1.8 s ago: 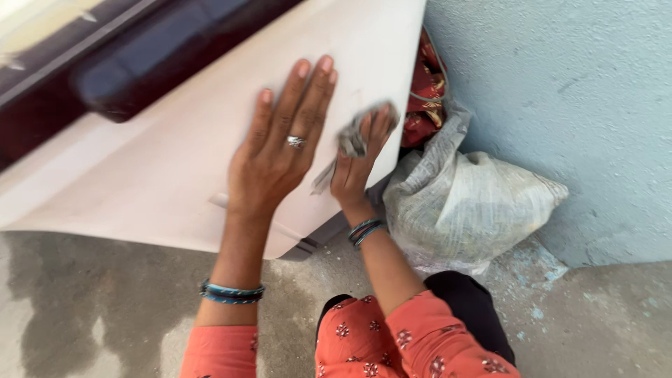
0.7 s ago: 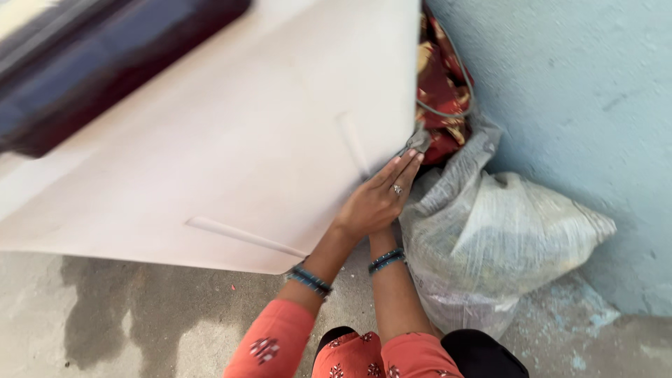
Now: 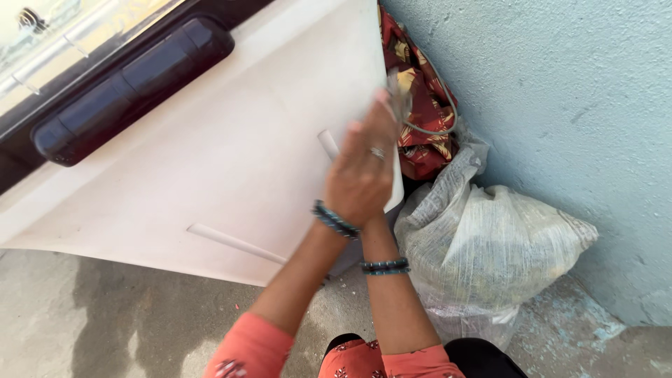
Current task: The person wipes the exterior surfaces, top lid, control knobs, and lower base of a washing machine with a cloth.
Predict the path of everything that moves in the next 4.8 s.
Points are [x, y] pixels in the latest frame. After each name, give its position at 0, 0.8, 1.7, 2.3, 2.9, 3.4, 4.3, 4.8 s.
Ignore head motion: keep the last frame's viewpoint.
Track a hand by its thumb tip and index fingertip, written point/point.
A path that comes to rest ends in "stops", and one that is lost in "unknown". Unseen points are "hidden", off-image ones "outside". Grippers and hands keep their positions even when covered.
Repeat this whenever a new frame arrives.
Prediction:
grey wiping cloth: [397, 97] [387, 82] [387, 131] outside outside outside [338, 0] [345, 1]
left hand: [379, 154]/[377, 113] [360, 149]/[371, 111] [338, 134]/[350, 100] [365, 172]/[357, 114] [351, 120]/[352, 53] [363, 92]/outside [298, 75]/[295, 14] [294, 93]/[294, 37]
right hand: [353, 142]/[365, 139] [330, 125]/[367, 99] [376, 140]/[378, 117] [385, 13]/[391, 0] outside [317, 23]/outside [321, 29]/outside outside

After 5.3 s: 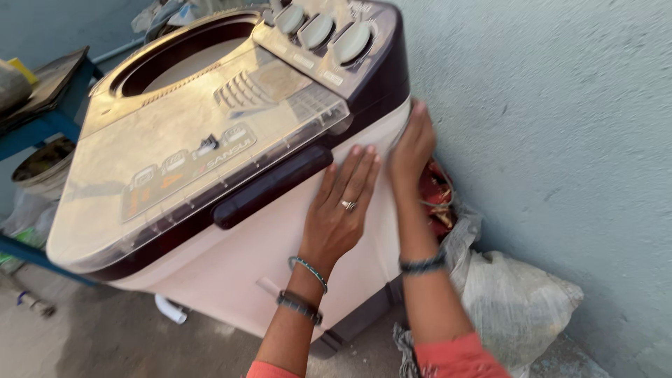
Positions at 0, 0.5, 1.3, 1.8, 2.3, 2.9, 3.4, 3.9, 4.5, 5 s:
grey wiping cloth: [400, 136] [401, 130] [398, 147] hidden hidden hidden [413, 190] [403, 208] [411, 213] [408, 266]
left hand: [359, 188]/[375, 154] [365, 190]/[381, 158] [376, 188]/[389, 155] [428, 190]/[436, 151] [438, 229]/[426, 203] [427, 219]/[424, 200] [396, 202]/[401, 177] [389, 202]/[402, 176] [389, 204]/[406, 178] [390, 207]/[404, 182]
right hand: [420, 102]/[403, 98] [411, 120]/[407, 98] [373, 166]/[405, 138] [371, 181]/[387, 154] [389, 234]/[398, 221] [366, 227]/[384, 206] [411, 194]/[419, 173] [410, 197]/[414, 178] [418, 205]/[410, 192] [414, 263]/[408, 254]

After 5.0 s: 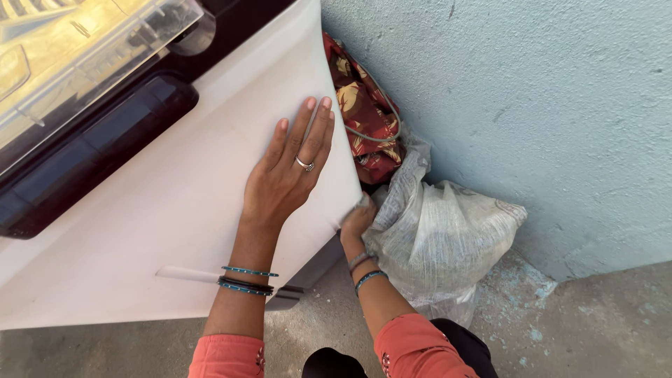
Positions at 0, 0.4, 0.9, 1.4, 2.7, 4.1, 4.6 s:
grey wiping cloth: [362, 203] [344, 149] hidden hidden [64, 265] [74, 287] outside
left hand: [314, 144]/[327, 109] [321, 152]/[330, 115] [353, 197]/[367, 166] [362, 213]/[362, 195] [38, 340]/outside [21, 371]/outside outside
right hand: [367, 199]/[362, 191] [341, 149]/[348, 128] [324, 183]/[343, 163] [330, 226]/[345, 209] [59, 284]/[58, 224] [95, 319]/[46, 317] [30, 320]/outside

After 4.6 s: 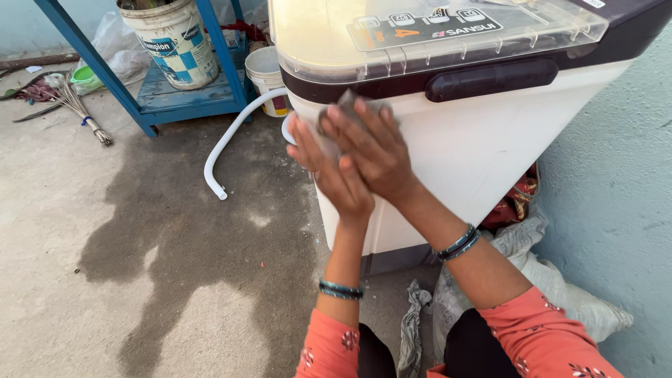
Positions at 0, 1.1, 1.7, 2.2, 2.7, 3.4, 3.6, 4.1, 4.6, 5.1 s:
grey wiping cloth: [352, 110] [329, 217] [315, 137] [327, 220] [292, 158] [314, 242] [325, 225] [357, 167] [357, 228] [360, 219]
left hand: [344, 159]/[304, 125] [328, 237]/[312, 222] [318, 176]/[296, 142] [318, 227]/[302, 207] [299, 168]/[274, 139] [315, 248]/[312, 235] [327, 231]/[306, 217] [381, 185]/[369, 164] [375, 227]/[371, 216] [368, 229]/[367, 213]
right hand: [338, 148]/[327, 124] [333, 240]/[318, 227] [323, 169]/[311, 145] [372, 233]/[363, 223] [388, 203]/[381, 189] [382, 203]/[376, 183] [382, 201]/[375, 183] [398, 201]/[397, 182] stops

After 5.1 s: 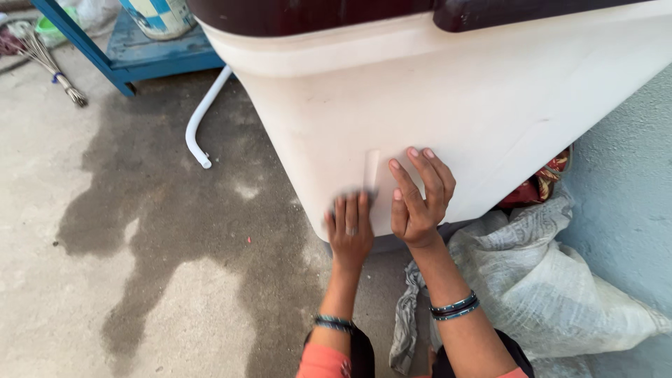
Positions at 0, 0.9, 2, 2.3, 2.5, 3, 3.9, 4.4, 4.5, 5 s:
grey wiping cloth: [353, 197] [355, 149] [336, 122] [330, 199] [323, 216] [307, 224] [335, 251] [330, 248] [331, 248] [333, 235]
left hand: [363, 209]/[361, 191] [371, 168]/[371, 139] [369, 148]/[338, 113] [353, 205]/[320, 195] [353, 205]/[320, 214] [310, 228]/[299, 213] [312, 237]/[316, 240] [302, 222]/[295, 227] [303, 220]/[313, 218] [294, 231]/[322, 216]
right hand: [401, 187]/[393, 160] [417, 181]/[410, 152] [413, 192]/[409, 160] [386, 204]/[383, 174] [352, 226]/[340, 204] [339, 247]/[326, 236] [346, 246]/[340, 243] [370, 245]/[346, 232] [369, 247]/[347, 233] [372, 220]/[348, 215]

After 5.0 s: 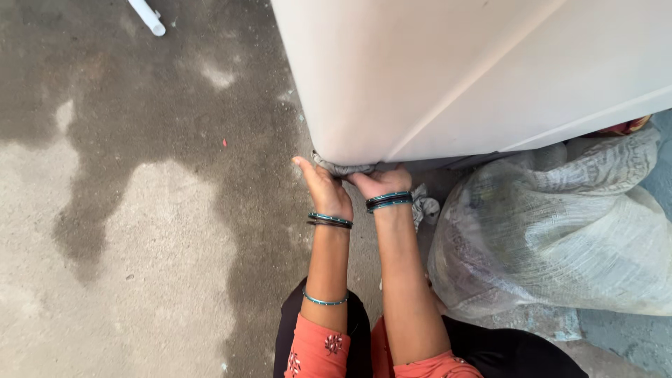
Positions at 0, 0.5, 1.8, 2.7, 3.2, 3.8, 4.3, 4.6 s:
grey wiping cloth: [342, 168] [342, 184] [346, 180] [358, 174] [355, 180] [344, 189] stops
left hand: [294, 160]/[331, 141] [309, 163]/[316, 160] [350, 183]/[338, 182] [360, 180]/[358, 179] [343, 178]/[347, 178] [336, 191]/[336, 184] [326, 189]/[326, 190] [326, 190]/[327, 189]
right hand: [394, 154]/[364, 142] [389, 178]/[362, 162] [364, 179]/[365, 178] [380, 175]/[381, 176] [364, 179]/[373, 182] [355, 183]/[348, 192] [361, 182]/[352, 187] [364, 189]/[364, 199]

